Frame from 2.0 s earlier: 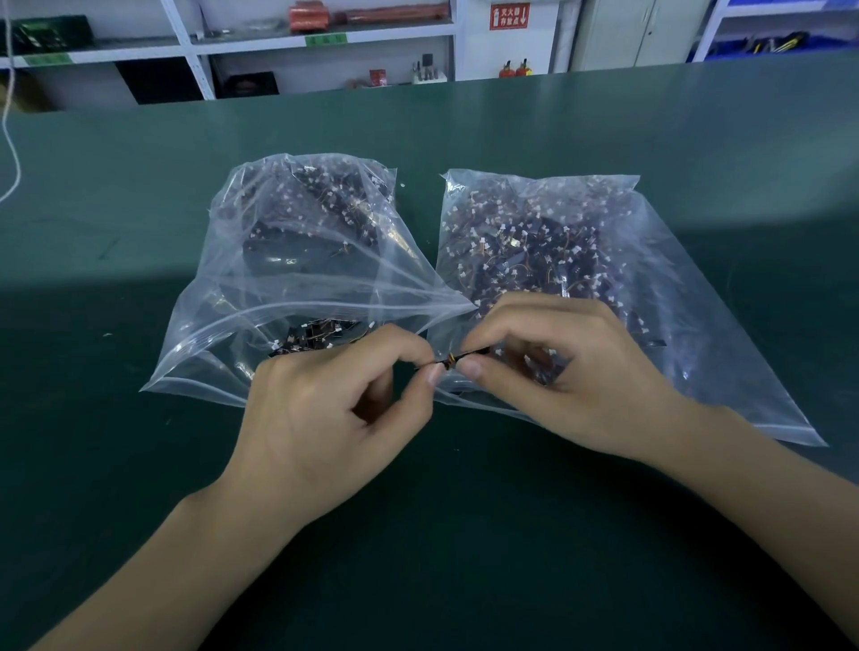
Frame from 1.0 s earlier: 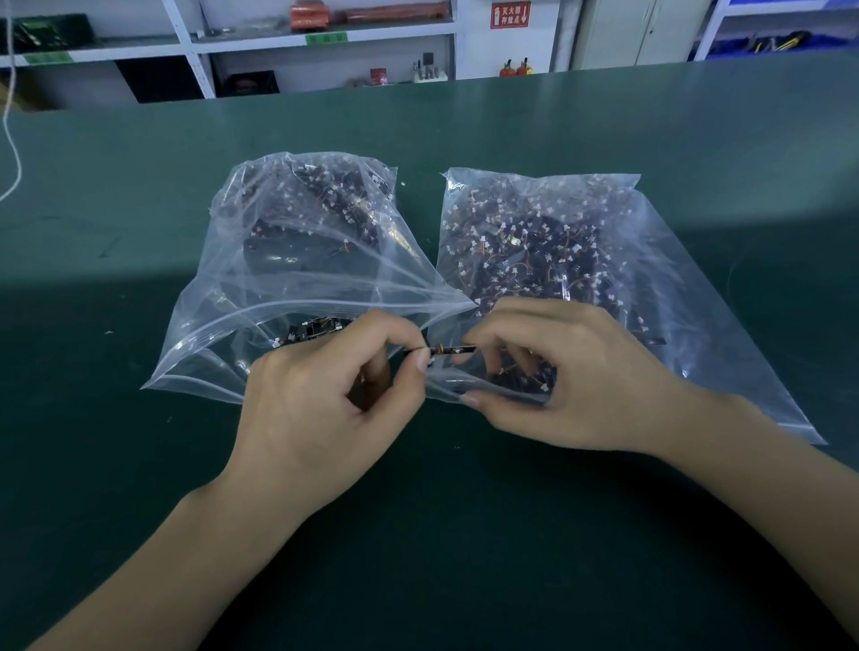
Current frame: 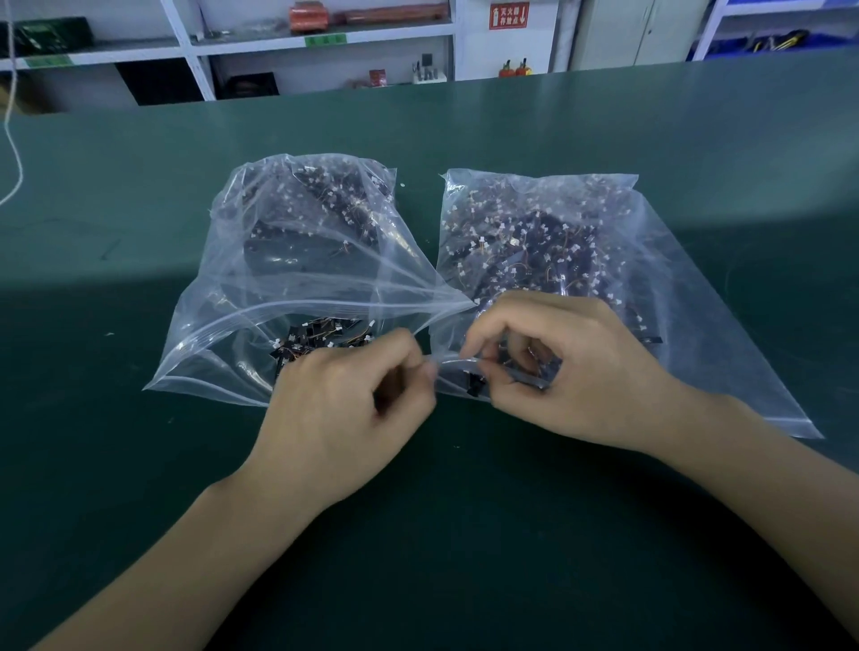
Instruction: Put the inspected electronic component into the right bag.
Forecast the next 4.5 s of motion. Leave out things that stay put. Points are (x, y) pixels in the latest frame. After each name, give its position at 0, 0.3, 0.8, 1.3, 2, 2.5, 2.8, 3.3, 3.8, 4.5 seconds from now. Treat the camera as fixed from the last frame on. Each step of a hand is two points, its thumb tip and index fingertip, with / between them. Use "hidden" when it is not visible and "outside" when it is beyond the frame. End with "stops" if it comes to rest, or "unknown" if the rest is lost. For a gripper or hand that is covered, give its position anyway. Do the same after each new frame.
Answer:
small black circuit board with wire and white plug: hidden hidden (352, 349) (351, 349) (393, 339) (435, 388) (429, 374) (446, 365) (438, 353) (449, 347)
left hand: (427, 365)/(407, 393) (366, 346)/(359, 342) (358, 358)/(349, 360) (364, 356)/(360, 355) (376, 334)/(374, 345) (440, 382)/(446, 382) (447, 388)/(438, 338) (443, 369)/(445, 356) (424, 352)/(427, 342) (424, 353)/(424, 353)
right hand: (490, 368)/(471, 355) (494, 367)/(474, 359) (495, 369)/(475, 369) (494, 372)/(474, 373) (465, 355)/(466, 366) (448, 380)/(461, 384) (453, 375)/(444, 375) (462, 356)/(462, 371) (455, 365)/(454, 355) (463, 349)/(469, 350)

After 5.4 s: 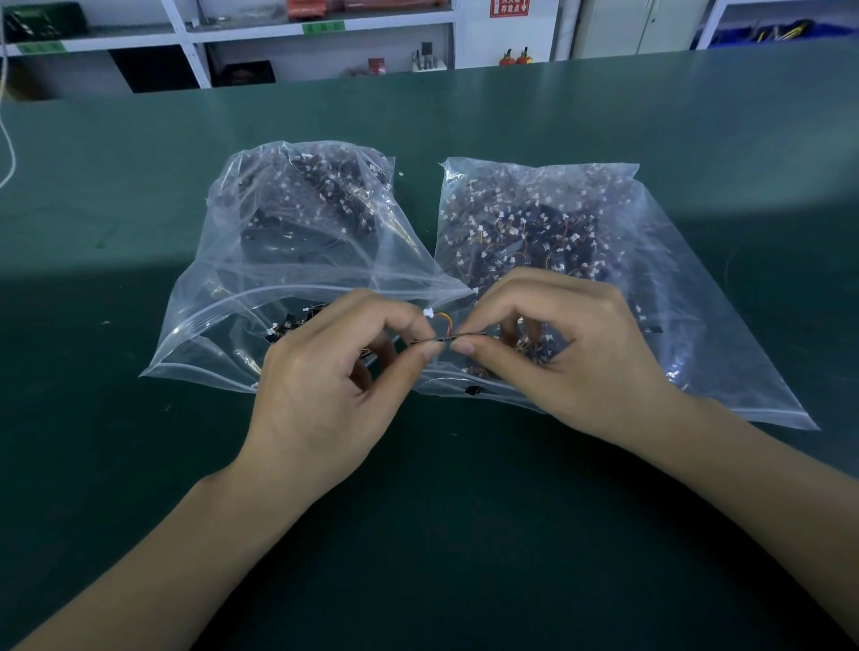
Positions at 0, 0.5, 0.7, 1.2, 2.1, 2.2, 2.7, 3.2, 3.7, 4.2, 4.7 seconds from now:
small black circuit board with wire and white plug: (447, 337) (446, 341) (444, 339) (436, 363) hidden hidden hidden hidden hidden hidden hidden
small black circuit board with wire and white plug: hidden hidden hidden hidden hidden hidden hidden (386, 343) (384, 335) (394, 323) (396, 363)
left hand: (424, 345)/(421, 345) (427, 348)/(421, 349) (424, 347)/(418, 342) (411, 368)/(411, 370) (454, 380)/(453, 388) (460, 386)/(468, 382) (387, 333)/(354, 365) (385, 352)/(386, 333) (390, 346)/(386, 331) (379, 331)/(389, 313) (404, 363)/(400, 360)
right hand: (463, 338)/(471, 341) (463, 341)/(471, 344) (461, 342)/(466, 340) (483, 364)/(460, 355) (483, 345)/(462, 328) (484, 345)/(463, 328) (480, 352)/(459, 335) (478, 349)/(460, 343) (477, 352)/(461, 347) (474, 357)/(459, 355) (470, 364)/(455, 363)

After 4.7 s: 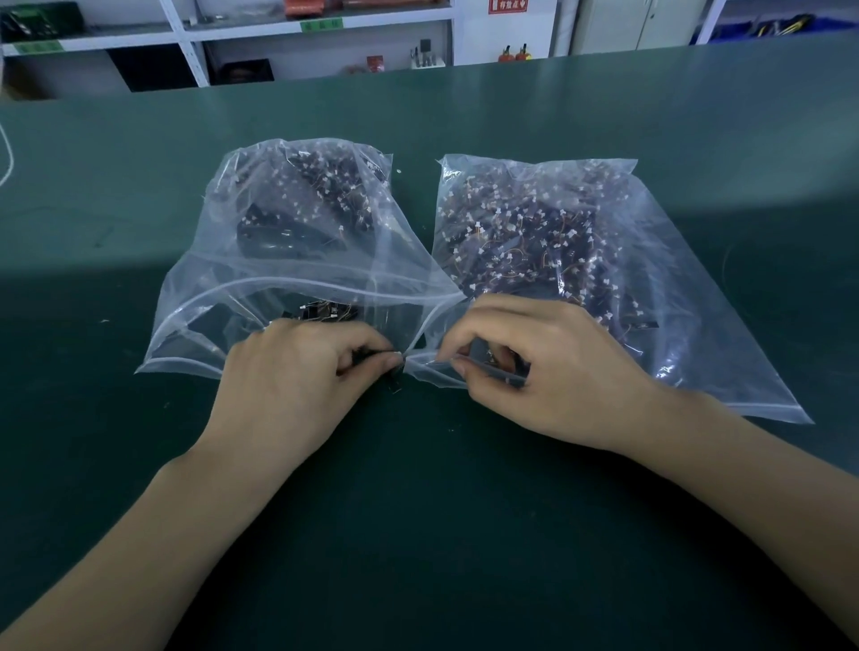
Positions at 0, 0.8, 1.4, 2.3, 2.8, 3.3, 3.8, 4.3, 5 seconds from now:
small black circuit board with wire and white plug: (393, 360) (427, 340) (435, 339) (429, 344) (434, 341) (439, 334) (439, 338) (432, 318) hidden
left hand: (400, 359)/(397, 357) (419, 342)/(416, 342) (410, 329)/(422, 341) (408, 343)/(404, 361) (410, 338)/(411, 358) (413, 337)/(420, 350) (413, 338)/(417, 355) (398, 318)/(408, 323) (444, 364)/(439, 376)
right hand: (467, 360)/(452, 359) (437, 368)/(432, 309) (450, 352)/(464, 352) (450, 344)/(459, 353) (450, 341)/(456, 348) (454, 334)/(455, 342) (454, 336)/(458, 347) (463, 377)/(453, 328) (473, 360)/(460, 342)

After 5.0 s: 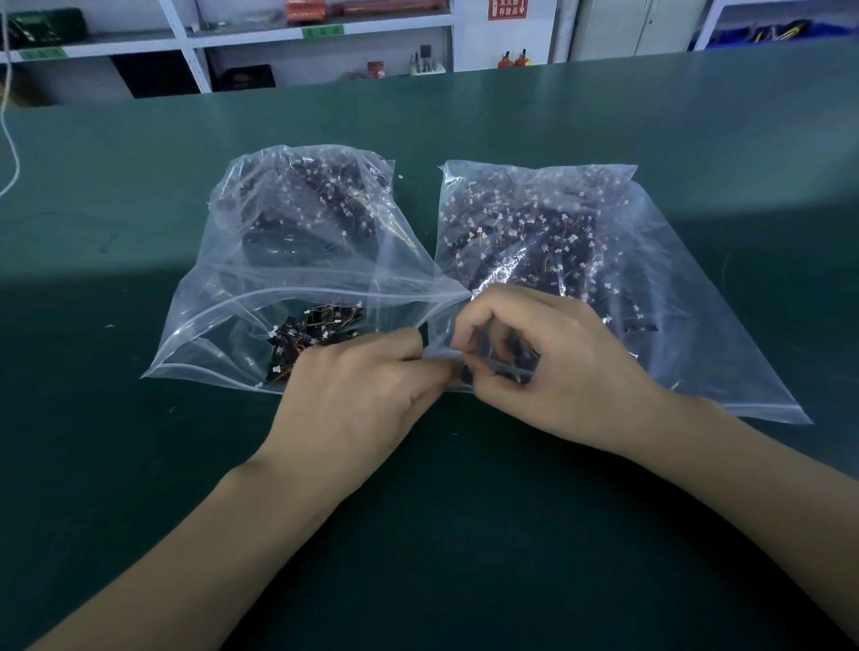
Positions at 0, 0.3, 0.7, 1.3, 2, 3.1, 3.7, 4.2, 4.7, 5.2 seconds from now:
small black circuit board with wire and white plug: hidden hidden (387, 373) (400, 366) (443, 335) (445, 337) (434, 325) (446, 356) (465, 376) hidden
left hand: (448, 368)/(443, 380) (398, 342)/(371, 378) (386, 355)/(374, 345) (415, 377)/(391, 368) (427, 345)/(429, 318) (418, 344)/(423, 342) (402, 321)/(410, 319) (420, 358)/(427, 353) (464, 390)/(465, 387) (361, 344)/(356, 320)
right hand: (477, 365)/(464, 347) (476, 364)/(463, 345) (477, 362)/(459, 340) (477, 364)/(457, 348) (464, 328)/(460, 337) (464, 342)/(465, 344) (466, 382)/(459, 336) (482, 358)/(462, 334) (476, 366)/(458, 348) (477, 359)/(460, 344)

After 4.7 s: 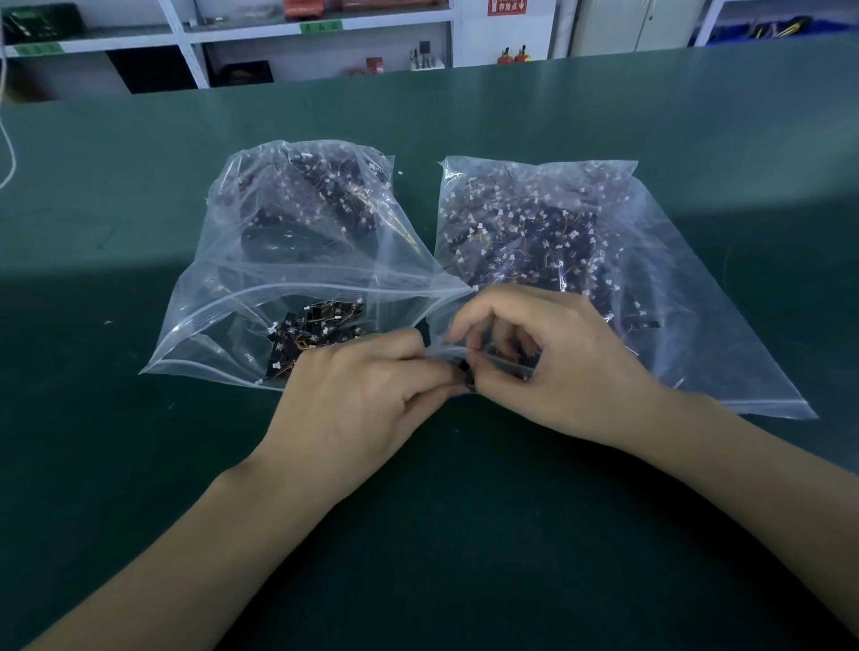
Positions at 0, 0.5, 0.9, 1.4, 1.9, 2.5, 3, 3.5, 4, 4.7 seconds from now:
small black circuit board with wire and white plug: hidden hidden (371, 347) (375, 315) (437, 357) (448, 342) (447, 345) (449, 344) (448, 360) (459, 376)
left hand: (465, 385)/(466, 383) (361, 340)/(356, 316) (366, 350)/(362, 350) (376, 308)/(375, 316) (426, 335)/(429, 334) (421, 332)/(414, 350) (422, 335)/(415, 354) (423, 332)/(417, 354) (427, 341)/(409, 365) (441, 361)/(433, 369)
right hand: (476, 362)/(459, 343) (478, 355)/(461, 340) (457, 367)/(456, 342) (459, 357)/(457, 332) (450, 366)/(457, 359) (458, 349)/(460, 353) (456, 357)/(455, 361) (455, 355)/(455, 358) (473, 347)/(459, 348) (468, 347)/(455, 346)

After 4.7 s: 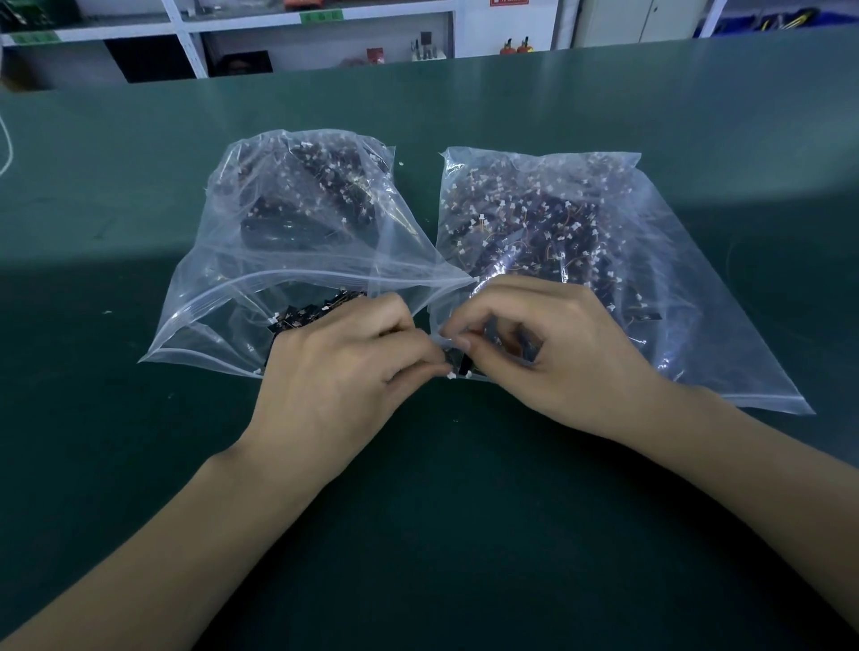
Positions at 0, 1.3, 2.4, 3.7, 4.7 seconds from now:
small black circuit board with wire and white plug: hidden (370, 323) (448, 336) (447, 329) (445, 328)
left hand: (441, 351)/(434, 360) (364, 334)/(366, 321) (422, 333)/(438, 306) (424, 332)/(415, 357) (426, 332)/(413, 358)
right hand: (468, 337)/(456, 337) (471, 338)/(459, 338) (468, 307)/(458, 324) (459, 318)/(460, 333) (459, 325)/(459, 335)

